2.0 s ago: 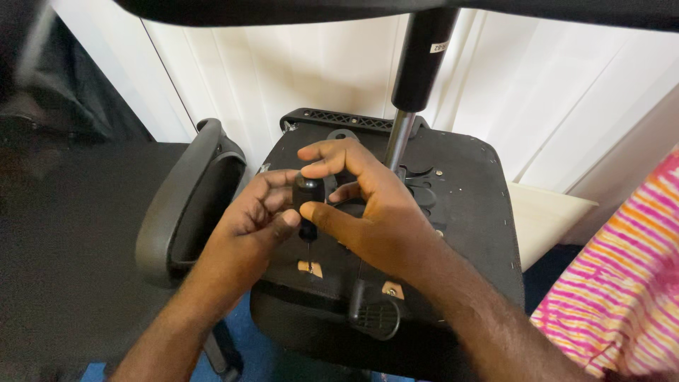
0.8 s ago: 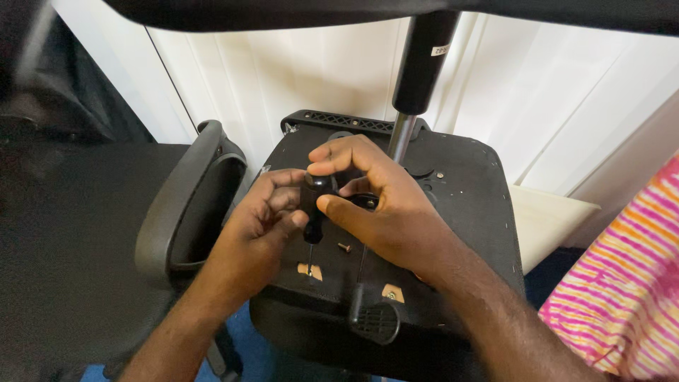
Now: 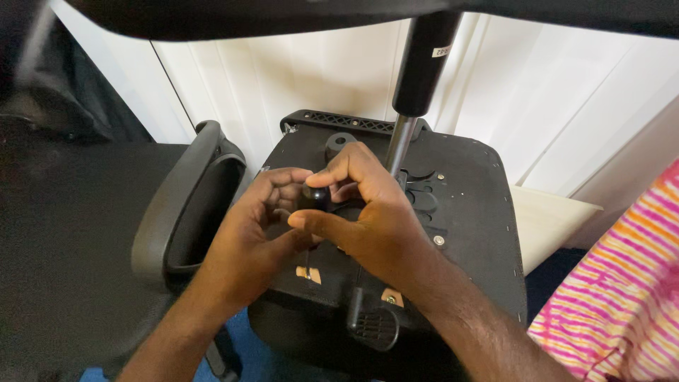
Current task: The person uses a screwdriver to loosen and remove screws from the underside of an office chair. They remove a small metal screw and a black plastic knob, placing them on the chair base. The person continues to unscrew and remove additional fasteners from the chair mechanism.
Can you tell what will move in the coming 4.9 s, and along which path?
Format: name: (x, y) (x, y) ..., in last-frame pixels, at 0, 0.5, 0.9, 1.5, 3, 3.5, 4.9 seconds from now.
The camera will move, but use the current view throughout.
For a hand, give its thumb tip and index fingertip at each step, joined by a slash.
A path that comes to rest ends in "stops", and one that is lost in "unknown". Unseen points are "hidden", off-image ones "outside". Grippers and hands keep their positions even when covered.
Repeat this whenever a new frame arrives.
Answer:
black-handled screwdriver: (313, 221) (306, 223) (313, 221) (307, 221) (305, 220) (318, 221) (300, 193)
red and black screwdriver with silver cap: hidden (420, 279) hidden hidden hidden hidden (407, 262)
left hand: (317, 232)/(310, 181) (299, 216)/(307, 176) (305, 226)/(296, 162) (293, 205)/(297, 156) (294, 205)/(301, 170) (322, 235)/(323, 206) (288, 229)/(298, 207)
right hand: (296, 224)/(313, 189) (314, 211)/(311, 191) (299, 211)/(320, 179) (312, 204)/(308, 178) (307, 201)/(302, 175) (304, 217)/(329, 187) (425, 289)/(428, 258)

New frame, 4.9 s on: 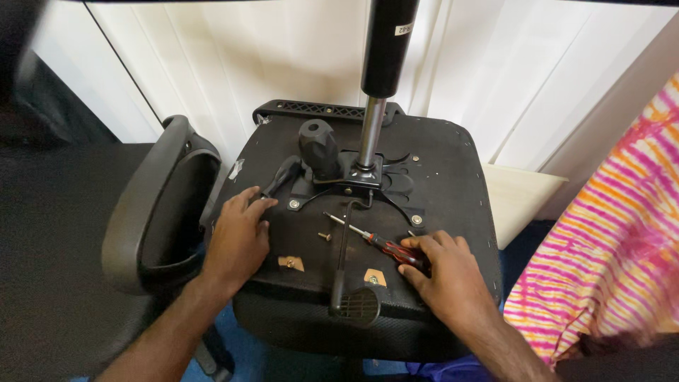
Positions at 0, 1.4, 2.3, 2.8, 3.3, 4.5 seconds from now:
black-handled screwdriver: (272, 186) (239, 210) stops
red and black screwdriver with silver cap: (386, 246) (339, 194) (300, 203) (285, 209) (269, 213) (266, 215)
left hand: (264, 223)/(272, 200) (294, 267)/(293, 260) (292, 263)/(291, 254) (288, 252)/(288, 239) (285, 214)/(258, 167) (278, 203)/(256, 150)
right hand: (404, 270)/(406, 240) (341, 196)/(366, 136) (300, 206)/(314, 155) (293, 194)/(286, 160) (252, 216)/(269, 181) (248, 203)/(256, 175)

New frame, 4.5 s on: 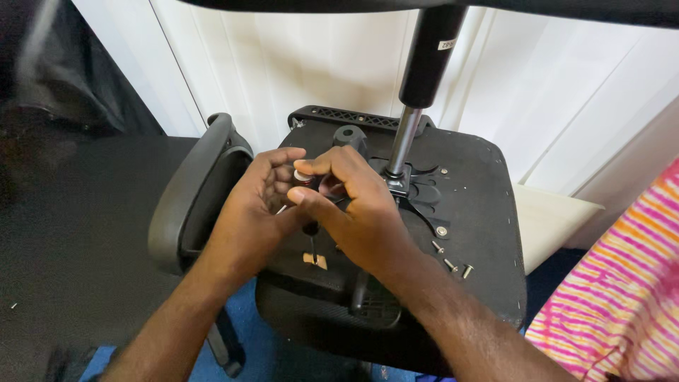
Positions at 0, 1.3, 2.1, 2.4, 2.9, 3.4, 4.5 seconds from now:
left hand: (319, 201)/(303, 150) (300, 205)/(300, 156) (317, 213)/(302, 171) (299, 206)/(299, 181) (295, 212)/(301, 184) (310, 209)/(302, 170) (315, 212)/(300, 152)
right hand: (296, 197)/(304, 173) (315, 213)/(307, 179) (298, 212)/(313, 180) (320, 191)/(307, 147) (303, 203)/(303, 171) (308, 199)/(302, 172) (314, 188)/(308, 166)

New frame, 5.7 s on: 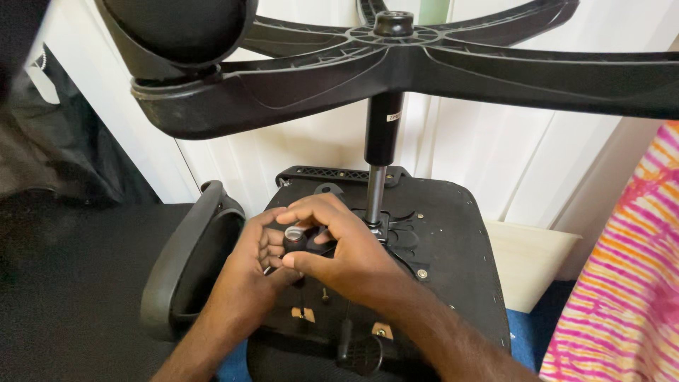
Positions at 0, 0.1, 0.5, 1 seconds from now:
small metal screw: (302, 313) (302, 315) (303, 315) (304, 329)
left hand: (302, 266)/(286, 211) (301, 268)/(288, 211) (292, 262)/(289, 209) (318, 273)/(281, 211)
right hand: (288, 262)/(281, 223) (296, 256)/(280, 217) (301, 247)/(284, 231) (285, 260)/(298, 245)

